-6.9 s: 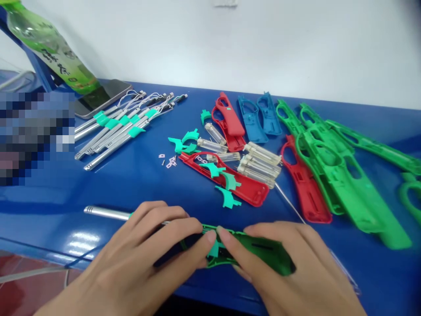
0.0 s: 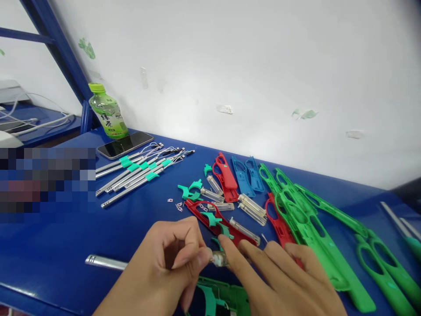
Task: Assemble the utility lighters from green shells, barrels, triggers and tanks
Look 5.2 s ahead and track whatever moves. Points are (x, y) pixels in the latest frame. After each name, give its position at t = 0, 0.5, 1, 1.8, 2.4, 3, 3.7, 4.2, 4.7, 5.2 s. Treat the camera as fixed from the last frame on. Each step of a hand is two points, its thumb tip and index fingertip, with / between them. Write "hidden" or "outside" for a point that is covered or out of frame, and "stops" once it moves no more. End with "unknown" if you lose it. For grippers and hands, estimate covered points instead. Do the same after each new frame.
green lighter body with metal barrel: (201, 291) (201, 291) (200, 289) (205, 291) (206, 289) (212, 280) stops
clear gas tank: hidden (227, 257) (273, 272) (238, 310) (232, 296) (261, 259) (245, 268) stops
small pale metal valve lever: (212, 258) (213, 255) (254, 267) (217, 315) (211, 299) (241, 251) (231, 265) stops
left hand: (226, 250)/(176, 271) (229, 244)/(198, 257) (209, 258)/(219, 272) (211, 260)/(216, 280) (209, 258)/(216, 280) (214, 259)/(217, 278) (220, 261)/(225, 276) (219, 261)/(222, 277) (221, 261)/(222, 275) (208, 267)/(218, 282)

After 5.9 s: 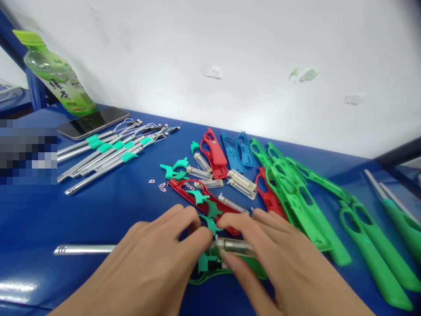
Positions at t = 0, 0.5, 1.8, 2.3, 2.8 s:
small pale metal valve lever: (215, 243) (221, 247) (219, 253) hidden hidden
left hand: (184, 243)/(204, 254) (203, 262)/(213, 238) (207, 260)/(207, 256) (208, 260)/(214, 260) (197, 261)/(209, 278)
right hand: (234, 246)/(222, 235) (236, 243)/(233, 248) (253, 246)/(237, 262) (249, 251)/(234, 262) (251, 251)/(233, 264)

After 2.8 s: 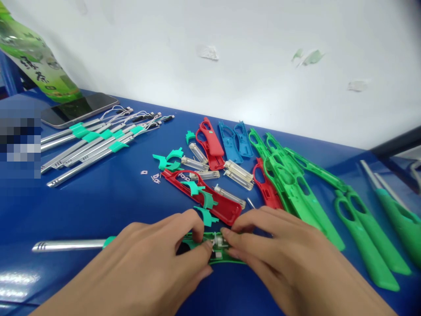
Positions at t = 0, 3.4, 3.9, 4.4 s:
green shell cover half: (293, 194) (331, 197) (266, 238) (225, 249)
right hand: (246, 241)/(228, 254) (331, 202)/(310, 187) (315, 235)/(282, 220) (259, 246)/(246, 229)

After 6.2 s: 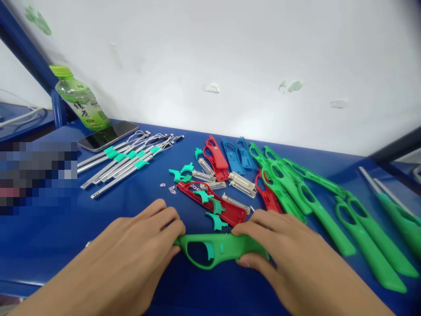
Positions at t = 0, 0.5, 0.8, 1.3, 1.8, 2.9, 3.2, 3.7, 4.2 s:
green lighter body with metal barrel: (197, 246) (204, 230) (219, 215) (210, 221) (208, 230) (202, 252) (201, 242) (197, 242) (197, 242)
green shell cover half: (226, 247) (236, 238) (248, 219) (245, 222) (239, 231) (231, 257) (229, 250) stops
right hand: (249, 248)/(233, 238) (253, 245)/(247, 240) (277, 227)/(263, 219) (272, 223)/(262, 223) (279, 240)/(266, 214) (248, 267)/(229, 254) (261, 232)/(244, 224) (261, 211)/(250, 209) (262, 210)/(254, 210)

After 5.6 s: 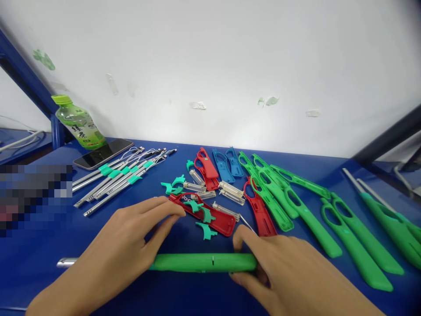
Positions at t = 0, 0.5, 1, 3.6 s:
green lighter body with metal barrel: (174, 262) (174, 259) (173, 264) (187, 268)
green shell cover half: (205, 267) (201, 267) (202, 276) (212, 276)
left hand: (179, 216)/(186, 219) (178, 215)/(189, 212) (190, 227)/(201, 230) (215, 247)/(234, 242)
right hand: (246, 267)/(235, 254) (242, 269)/(225, 246) (260, 251)/(259, 248) unknown

